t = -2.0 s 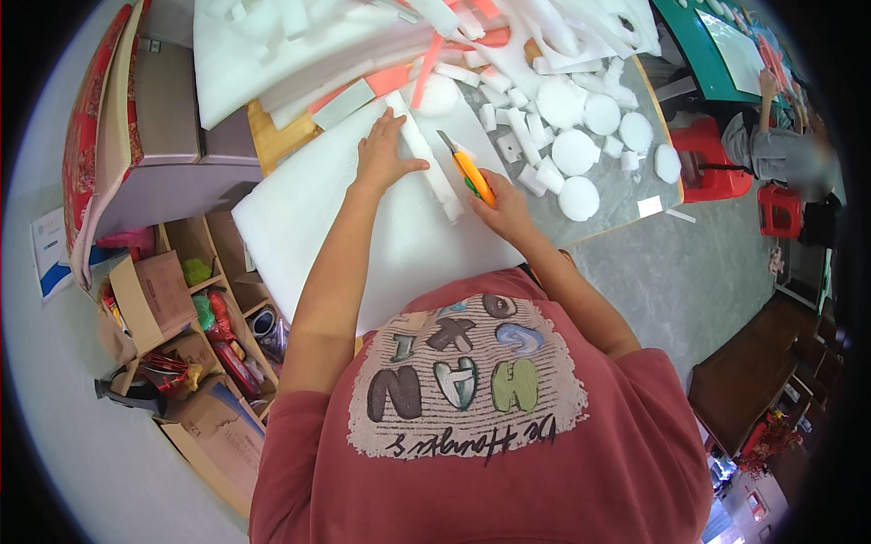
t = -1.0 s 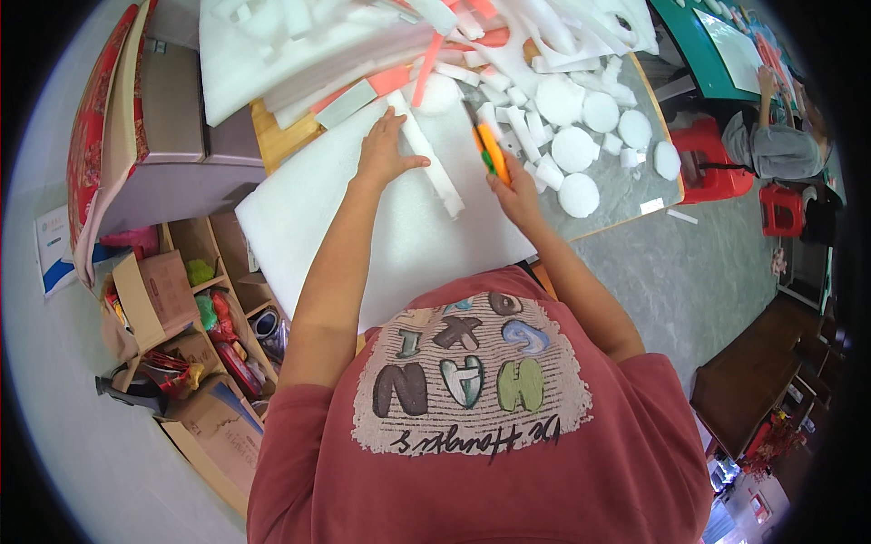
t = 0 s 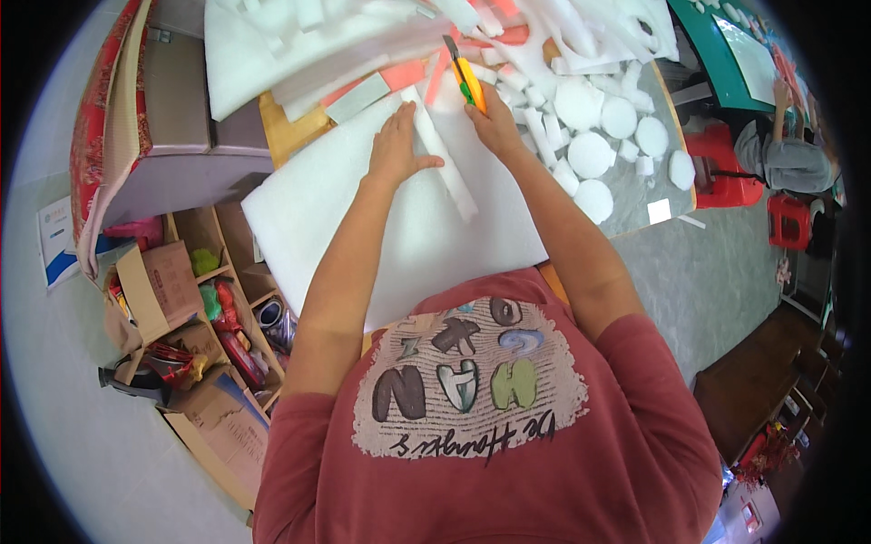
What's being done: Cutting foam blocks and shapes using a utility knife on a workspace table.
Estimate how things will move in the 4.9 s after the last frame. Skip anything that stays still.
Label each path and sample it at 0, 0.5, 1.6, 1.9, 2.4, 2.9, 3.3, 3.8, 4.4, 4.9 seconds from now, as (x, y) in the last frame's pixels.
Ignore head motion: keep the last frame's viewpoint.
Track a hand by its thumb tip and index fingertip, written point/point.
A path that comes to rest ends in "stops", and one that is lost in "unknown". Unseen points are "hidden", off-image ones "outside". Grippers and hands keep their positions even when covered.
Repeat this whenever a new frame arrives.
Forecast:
orange utility knife: (468, 79) (524, 164) (548, 236) (540, 236) (564, 218) (621, 183) (631, 178) stops
white foam strip with a rough end: (441, 155) (441, 154) (437, 151) (430, 151) (424, 148) (486, 161) (593, 162) (576, 171) stops
heap of white foam offcuts: (395, 27) (395, 27) (395, 27) (395, 27) (395, 27) (395, 27) (395, 27) (395, 27) outside outside
left hand: (440, 166)/(413, 109) (438, 162)/(413, 104) (436, 162)/(409, 100) (432, 161)/(408, 98) (426, 136)/(398, 95) (470, 182)/(487, 152) (597, 152)/(609, 137) (645, 98)/(641, 95) (622, 58)/(619, 52) (611, 43)/(617, 33)
right hand: (467, 106)/(477, 80) (521, 197)/(533, 155) (534, 252)/(550, 234) (528, 252)/(543, 237) (551, 238)/(567, 218) (628, 205)/(631, 182) (644, 152)/(646, 136) (649, 32)/(638, 31) (640, 39)/(629, 37) (627, 10)/(608, 4)

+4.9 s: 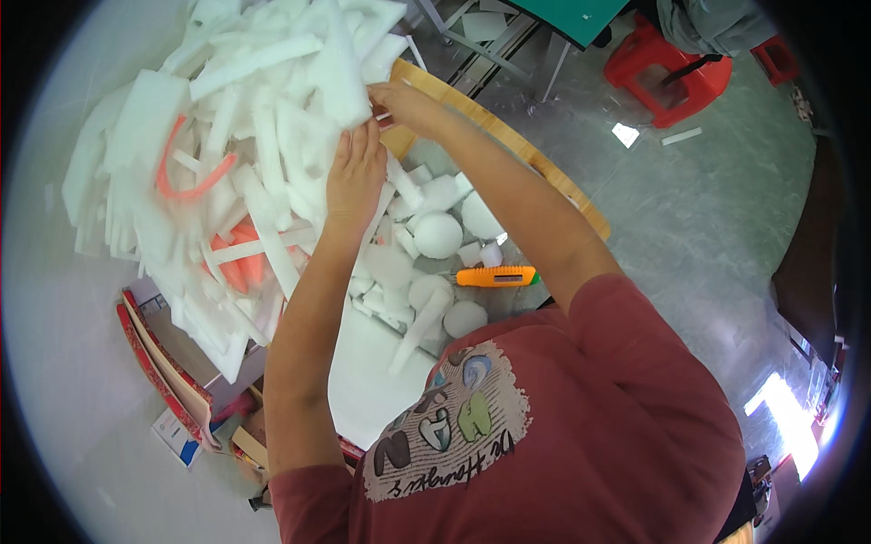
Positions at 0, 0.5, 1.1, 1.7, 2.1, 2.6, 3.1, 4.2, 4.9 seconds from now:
orange utility knife: (494, 276) (494, 276) (494, 276) (494, 276) (494, 276) (494, 276) (494, 276) (476, 276) hidden
white foam strip with a rough end: (421, 329) (421, 329) (421, 329) (421, 329) (421, 329) (421, 329) (421, 329) (418, 332) (385, 359)
heap of white foam offcuts: (231, 150) (221, 148) (212, 157) (214, 159) (212, 157) (212, 159) (227, 170) (245, 156) (245, 156)
left hand: (376, 164)/(372, 145) (339, 146)/(338, 140) (341, 153)/(338, 124) (319, 164)/(319, 144) (312, 164)/(312, 141) (307, 163)/(314, 138) (356, 169)/(360, 156) (433, 334)/(419, 319) (410, 351)/(393, 340)
right hand: (365, 93)/(353, 99) (399, 169)/(390, 165) (338, 147)/(324, 146) (398, 100)/(402, 99) (359, 100)/(361, 99) (359, 101)/(366, 107) (399, 119)/(410, 110) (494, 286)/(484, 283) (417, 319)/(401, 303)

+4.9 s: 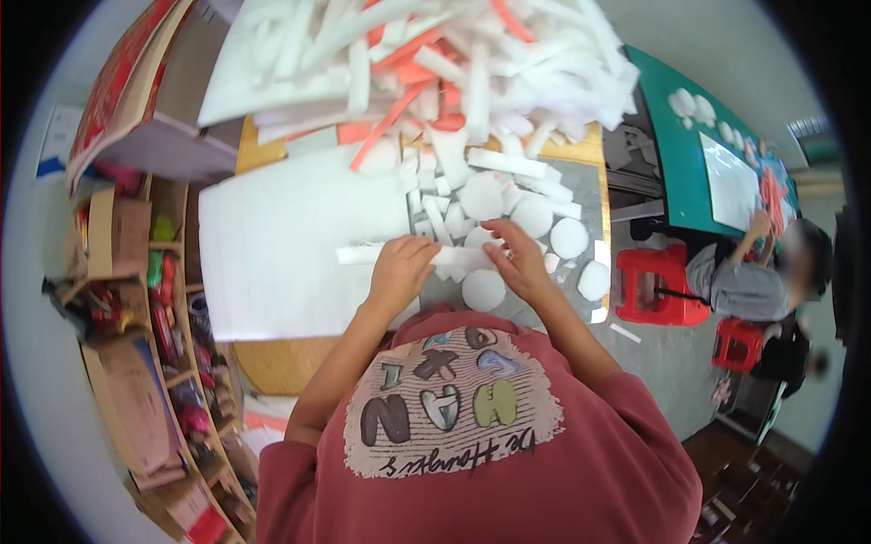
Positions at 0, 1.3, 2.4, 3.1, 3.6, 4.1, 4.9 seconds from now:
white foam strip with a rough end: (415, 254) (415, 175) (445, 186) (468, 163) (480, 192) stops
long white foam strip: (359, 75) (359, 75) (365, 75) (358, 197) (349, 258) (371, 227) (364, 230)
left hand: (435, 270)/(442, 247) (424, 267)/(429, 241) (360, 103)/(377, 106) (363, 289)/(365, 282) (372, 335)/(376, 328) (331, 311)/(332, 277) (371, 229)/(358, 171)
right hand: (489, 250)/(489, 228) (519, 192)/(524, 176) (479, 249)/(479, 230) (466, 227)/(482, 213) (365, 305)/(379, 285) (384, 274)/(397, 258) (366, 295)/(380, 262)

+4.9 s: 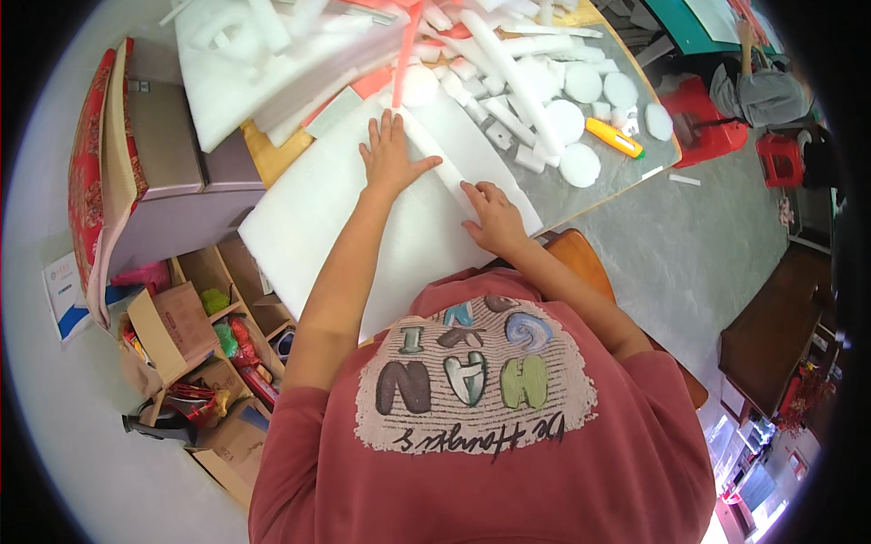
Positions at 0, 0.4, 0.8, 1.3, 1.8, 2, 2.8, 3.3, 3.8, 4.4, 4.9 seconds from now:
long white foam strip: (438, 160) (438, 163) (446, 170) (448, 170) (447, 172) (447, 171) (445, 169) (442, 177) (445, 166) (449, 174) (443, 169)
right hand: (469, 226)/(467, 185) (462, 231)/(466, 191) (475, 240)/(480, 203) (481, 242)/(482, 204) (482, 248)/(485, 210) (483, 245)/(486, 210) (485, 246)/(485, 210) (487, 247)/(481, 217) (431, 106)/(425, 76) (439, 117)/(436, 92) (476, 245)/(471, 205)

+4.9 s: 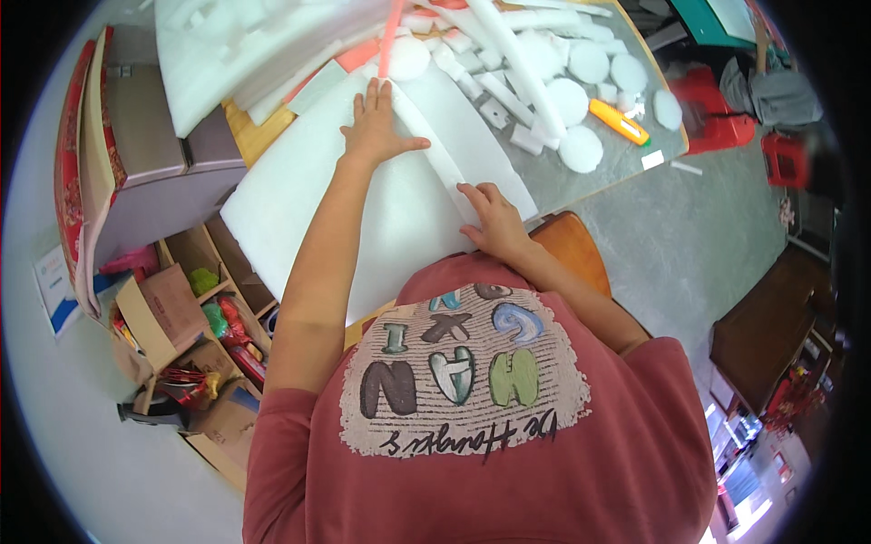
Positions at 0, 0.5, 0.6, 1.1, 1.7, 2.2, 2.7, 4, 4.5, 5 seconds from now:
long metal straightedge: hidden hidden hidden hidden hidden outside outside (399, 27) (451, 146) (452, 162)
left hand: (426, 150)/(384, 84) (418, 144)/(380, 79) (418, 144)/(380, 79) (421, 147)/(380, 82) (422, 149)/(378, 81) (428, 156)/(382, 88) (437, 148)/(393, 89) (341, 58)/(340, 53) (389, 102)/(396, 104) (433, 142)/(405, 99)
right hand: (467, 230)/(463, 188) (468, 231)/(475, 195) (473, 239)/(485, 207) (471, 232)/(481, 211) (476, 110)/(482, 103) (381, 33)/(377, 30) (384, 1)/outside (450, 91)/(465, 84) (508, 253)/(517, 238) (496, 261)/(509, 234)

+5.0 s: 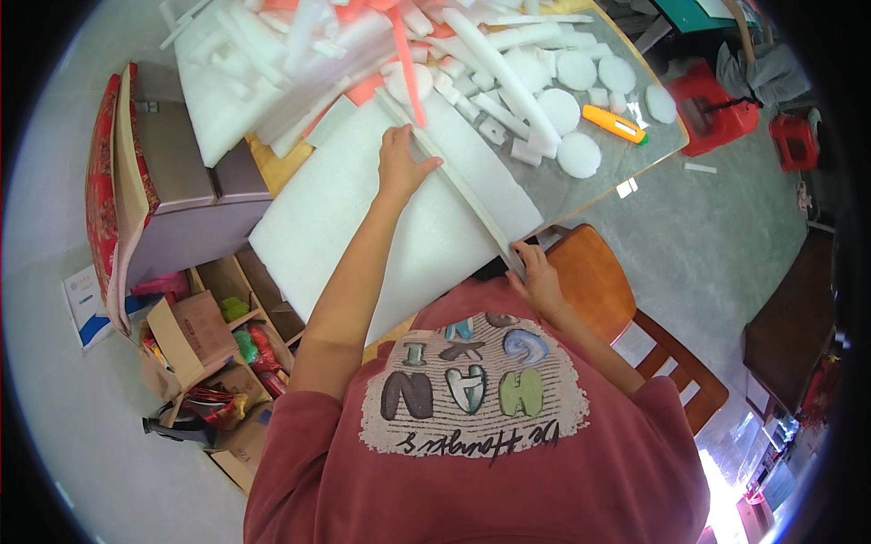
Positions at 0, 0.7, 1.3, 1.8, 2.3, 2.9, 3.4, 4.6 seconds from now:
thin pink foam strip: (407, 68) (407, 68) (407, 68) (407, 68) (407, 68) (407, 68) (418, 35) (438, 53)
left hand: (437, 163)/(407, 126) (422, 150)/(384, 99) (424, 152)/(381, 97) (434, 160)/(385, 102) (437, 162)/(388, 102) (432, 167)/(380, 110) stops
right hand: (508, 272)/(517, 244) (510, 268)/(514, 245) (512, 270)/(522, 250) (499, 144)/(499, 130) (509, 256)/(513, 224) (430, 105)/(424, 89) (420, 94)/(409, 66) (493, 213)/(493, 201)

